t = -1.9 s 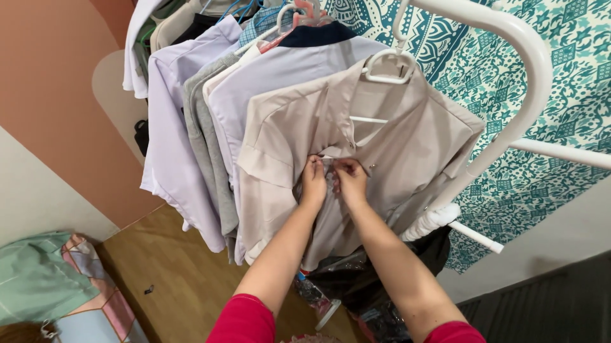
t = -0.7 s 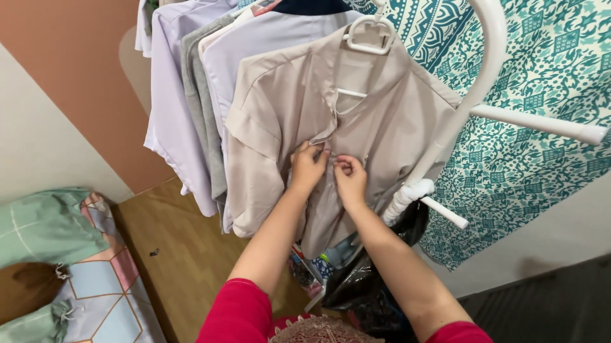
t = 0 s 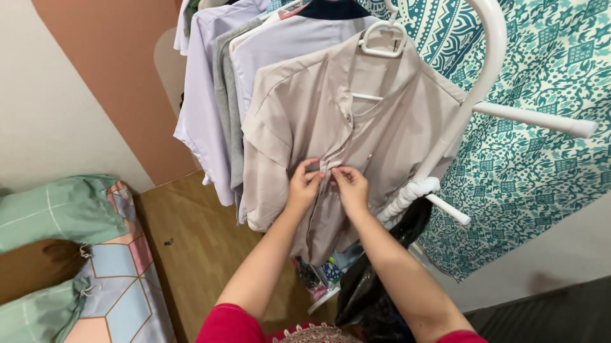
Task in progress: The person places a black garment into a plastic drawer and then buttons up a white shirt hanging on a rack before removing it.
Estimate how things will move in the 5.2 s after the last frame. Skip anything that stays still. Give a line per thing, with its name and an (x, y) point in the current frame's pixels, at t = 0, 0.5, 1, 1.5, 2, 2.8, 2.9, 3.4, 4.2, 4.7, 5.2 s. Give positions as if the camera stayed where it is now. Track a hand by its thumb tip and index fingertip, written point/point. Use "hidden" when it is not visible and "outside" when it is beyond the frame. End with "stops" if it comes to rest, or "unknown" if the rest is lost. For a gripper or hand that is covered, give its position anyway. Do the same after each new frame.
left hand: (322, 172)/(316, 160) (320, 177)/(319, 168) (321, 178)/(321, 173) (321, 179)/(321, 176) (317, 180)/(319, 175) (317, 176)/(317, 172) (318, 177)/(318, 172) (316, 170)/(315, 166) (298, 171)/(297, 170) (297, 172)/(295, 175) (296, 177)/(297, 177)
right hand: (334, 169)/(336, 170) (333, 172)/(334, 172) (330, 173)/(332, 173) (328, 176)/(331, 175) (326, 177)/(328, 176) (324, 166)/(321, 166) (326, 166)/(323, 167) (325, 161)/(322, 167) (325, 184)/(324, 184) (306, 182)/(310, 183) (318, 184)/(319, 186)

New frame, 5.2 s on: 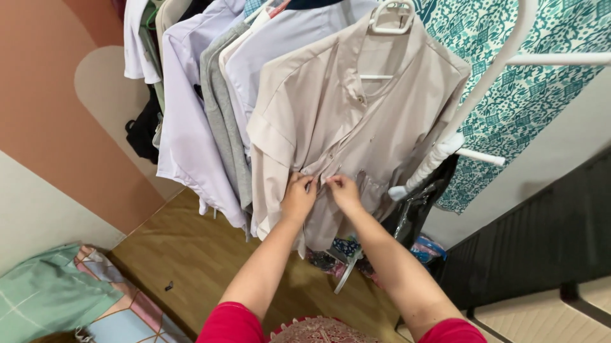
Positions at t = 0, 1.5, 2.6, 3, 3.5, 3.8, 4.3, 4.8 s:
off-white button-up shirt on a white hanger: (351, 124) (337, 119) (343, 117) (343, 112) (341, 116) (340, 122) (335, 130) (330, 132)
left hand: (314, 180)/(313, 179) (323, 193)/(319, 192) (310, 190)/(305, 178) (292, 188)/(290, 182) (290, 192)/(289, 186) (285, 203)/(285, 200) (303, 224)/(302, 217) (302, 223)/(299, 214)
right hand: (328, 178)/(328, 180) (318, 187)/(318, 187) (310, 157)/(312, 164) (314, 192)/(308, 187) (298, 208)/(297, 201) (302, 205)/(303, 204) (315, 220)/(316, 220) (317, 219)/(318, 218)

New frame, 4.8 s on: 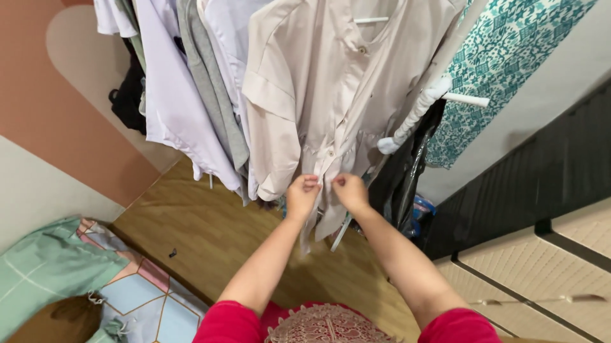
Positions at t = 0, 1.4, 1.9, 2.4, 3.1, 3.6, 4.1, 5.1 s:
off-white button-up shirt on a white hanger: (344, 93) (356, 87) (353, 80) (354, 78) (353, 79) (355, 85) (354, 90) (356, 93)
left hand: (319, 187)/(315, 178) (336, 193)/(331, 181) (322, 178)/(324, 173) (321, 162)/(315, 155) (324, 151)/(311, 140) (321, 157)/(311, 150) (319, 202)/(312, 199) (327, 201)/(321, 200)
right hand: (334, 182)/(333, 181) (332, 180)/(326, 181) (318, 165)/(314, 167) (320, 151)/(321, 155) (328, 144)/(322, 149) (319, 180)/(320, 182) (325, 180)/(323, 182) (331, 205)/(327, 195)

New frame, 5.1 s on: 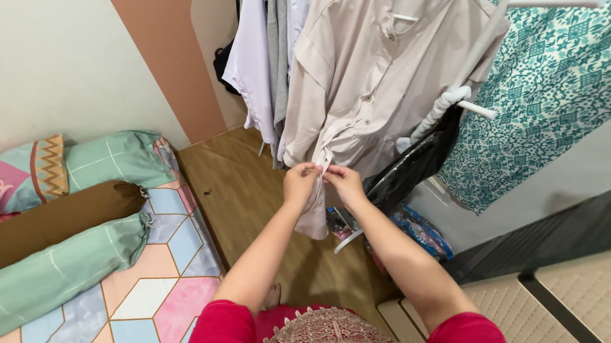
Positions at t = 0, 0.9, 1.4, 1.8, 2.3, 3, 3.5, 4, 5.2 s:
left hand: (321, 168)/(318, 166) (332, 175)/(327, 170) (330, 177)/(328, 170) (331, 177)/(331, 165) (334, 175)/(334, 161) (339, 173)/(326, 161) (320, 166)/(316, 163) (321, 173)/(317, 168) (300, 166)/(303, 164)
right hand: (324, 173)/(326, 165) (336, 178)/(350, 176) (338, 176)/(350, 176) (337, 173)/(352, 172) (337, 166)/(350, 168) (339, 157)/(351, 155) (327, 174)/(325, 175) (334, 176)/(339, 177) (304, 168)/(304, 171)

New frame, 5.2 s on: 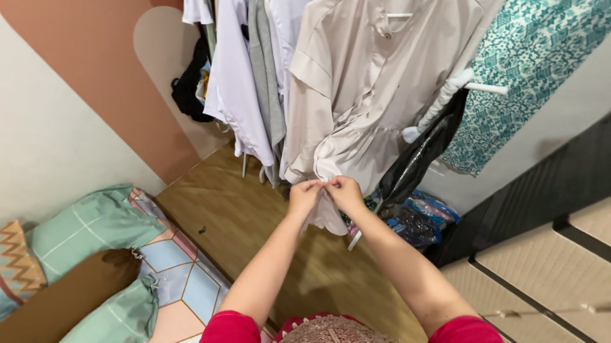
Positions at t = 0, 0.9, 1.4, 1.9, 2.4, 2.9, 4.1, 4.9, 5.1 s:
off-white button-up shirt on a white hanger: (370, 86) (370, 86) (371, 88) (371, 89) (372, 92) (373, 92) (381, 70) (360, 82) (351, 82)
left hand: (322, 183)/(323, 180) (331, 186)/(329, 177) (330, 182)/(331, 178) (333, 187)/(335, 185) (331, 185)/(331, 184) (320, 188)/(322, 189) (360, 118)/(365, 115) outside outside
right hand: (326, 184)/(326, 187) (332, 180)/(329, 180) (334, 176)/(331, 179) (338, 174)/(336, 179) (333, 178)/(332, 184) (321, 185)/(324, 188) (365, 145)/(355, 144) (439, 1)/outside outside/(432, 5)

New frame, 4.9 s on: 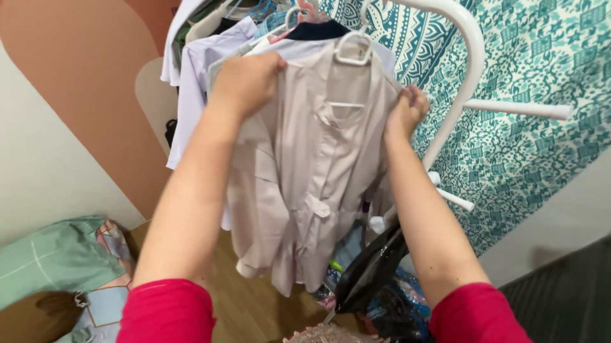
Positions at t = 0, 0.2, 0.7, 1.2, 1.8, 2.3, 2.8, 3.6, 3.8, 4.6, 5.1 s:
off-white button-up shirt on a white hanger: (317, 162) (307, 161) (303, 161) (315, 147) (285, 164) (255, 174) (221, 177) (108, 287) outside outside outside
left hand: (272, 73)/(282, 64) (279, 56)/(264, 58) (285, 102)/(274, 106) (273, 52)/(277, 80) (284, 60)/(282, 55) (257, 70)/(271, 65) (161, 103)/(152, 108) outside outside outside outside
right hand: (409, 91)/(409, 86) (408, 90)/(402, 94) (398, 35)/(385, 48) (380, 19)/(377, 27) (361, 57)/(357, 61) (312, 68)/(312, 72) (283, 81)/(286, 69) (171, 137)/(177, 139) (72, 178)/(51, 181) outside outside

